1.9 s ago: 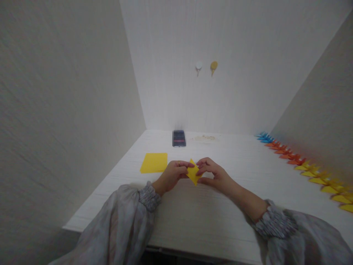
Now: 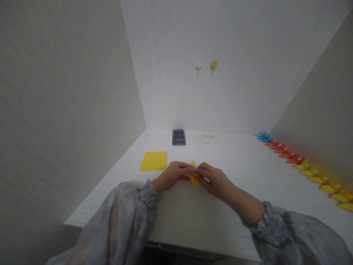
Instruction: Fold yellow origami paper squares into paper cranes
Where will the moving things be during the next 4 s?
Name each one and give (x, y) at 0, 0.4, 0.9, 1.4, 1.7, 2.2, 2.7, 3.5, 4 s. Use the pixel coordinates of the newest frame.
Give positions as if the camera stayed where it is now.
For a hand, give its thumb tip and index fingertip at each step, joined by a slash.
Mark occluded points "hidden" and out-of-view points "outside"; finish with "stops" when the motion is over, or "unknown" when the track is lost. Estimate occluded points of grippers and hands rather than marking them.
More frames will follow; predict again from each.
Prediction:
partly folded yellow origami paper: (194, 176) (196, 174) (200, 172) (201, 175) (201, 176) (201, 178) stops
left hand: (195, 169)/(198, 172) (198, 182)/(202, 172) (193, 164)/(200, 167) (196, 169)/(203, 172) (198, 171)/(202, 174) (199, 173)/(203, 176) (200, 177)/(203, 177) stops
right hand: (200, 178)/(192, 175) (199, 173)/(197, 174) (199, 169)/(201, 172) (198, 171)/(201, 170) (198, 172)/(201, 169) (201, 168)/(201, 172) (204, 168)/(201, 168) (206, 161)/(203, 162) (199, 168)/(197, 170)

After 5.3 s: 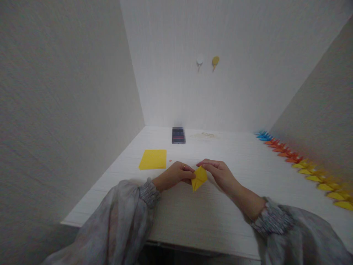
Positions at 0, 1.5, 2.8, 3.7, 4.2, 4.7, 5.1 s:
right hand: (202, 165)/(197, 166) (199, 165)/(196, 168) (199, 165)/(195, 168) (195, 169)/(196, 171) (196, 169)/(197, 174) stops

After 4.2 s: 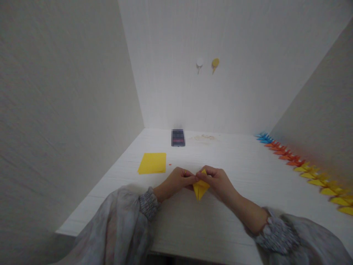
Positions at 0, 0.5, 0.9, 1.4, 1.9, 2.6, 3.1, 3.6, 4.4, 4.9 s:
partly folded yellow origami paper: (201, 185) (200, 187) (199, 188) (200, 187) (201, 185) (201, 186) (201, 185) (201, 187) (194, 172) (194, 177)
left hand: (200, 179)/(200, 184) (200, 180)/(199, 184) (200, 181)/(199, 184) (201, 180)/(200, 183) (200, 182)/(202, 183) (201, 185)/(203, 184) (201, 182)/(200, 184) (200, 184)/(200, 184) (194, 170)/(187, 163) (196, 172)/(196, 172)
right hand: (198, 173)/(198, 179) (197, 175)/(197, 178) (197, 176)/(198, 180) (200, 172)/(198, 176) (206, 170)/(203, 169) (204, 170)/(201, 171) (200, 172)/(201, 177) (201, 171)/(199, 176) (196, 174)/(195, 170) (198, 173)/(192, 178)

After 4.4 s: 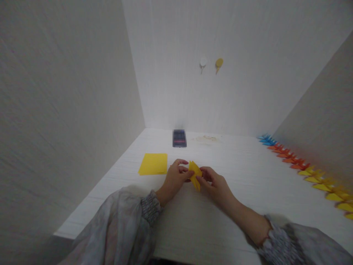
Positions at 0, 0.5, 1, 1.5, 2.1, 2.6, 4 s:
partly folded yellow origami paper: (195, 174) (196, 179) (191, 172) (190, 171) (190, 172) (191, 176) (197, 187)
left hand: (196, 171)/(188, 164) (198, 174)/(197, 174) (195, 168)/(195, 171) (189, 160)/(193, 168) (196, 168)/(196, 169) (197, 169)/(197, 174) (205, 179)/(203, 183)
right hand: (197, 177)/(196, 172) (200, 176)/(194, 180) (196, 180)/(192, 168) (194, 185)/(190, 167) (194, 187)/(189, 171) (198, 179)/(193, 176) (201, 171)/(199, 174)

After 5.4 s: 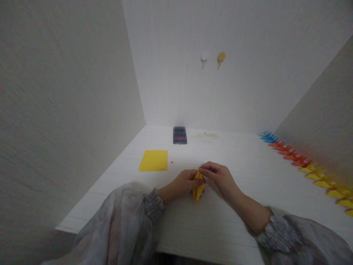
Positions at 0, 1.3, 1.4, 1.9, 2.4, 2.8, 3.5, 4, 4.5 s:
partly folded yellow origami paper: (199, 186) (198, 186) (198, 186) (198, 186) (193, 173) (194, 173) (194, 174) (195, 169) (200, 177)
left hand: (209, 181)/(204, 182) (209, 184)/(204, 185) (208, 183)/(203, 184) (206, 185)/(202, 185) (198, 166)/(198, 169) (199, 166)/(197, 169) (197, 164)/(195, 168) (195, 161)/(193, 164) (204, 177)/(200, 174)
right hand: (201, 170)/(201, 171) (203, 165)/(200, 169) (201, 168)/(200, 172) (200, 170)/(200, 175) (196, 171)/(198, 174) (197, 173)/(195, 177) (197, 172)/(197, 178) (200, 168)/(199, 176) (203, 173)/(205, 178)

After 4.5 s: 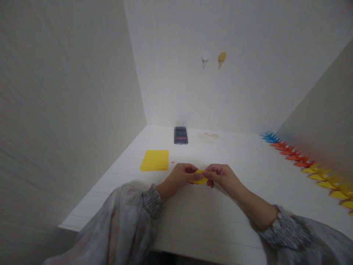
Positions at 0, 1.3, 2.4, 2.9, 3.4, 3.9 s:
partly folded yellow origami paper: (200, 177) (197, 170) (201, 177) (201, 170) (199, 171) (195, 175)
left hand: (203, 176)/(200, 174) (198, 169)/(195, 169) (204, 177)/(203, 177) (198, 173)/(195, 167) (197, 172)/(193, 165) (200, 173)/(193, 169)
right hand: (203, 172)/(205, 178) (213, 161)/(214, 164) (205, 166)/(206, 171) (206, 165)/(209, 171) (202, 178)/(200, 174) (201, 177)/(199, 178)

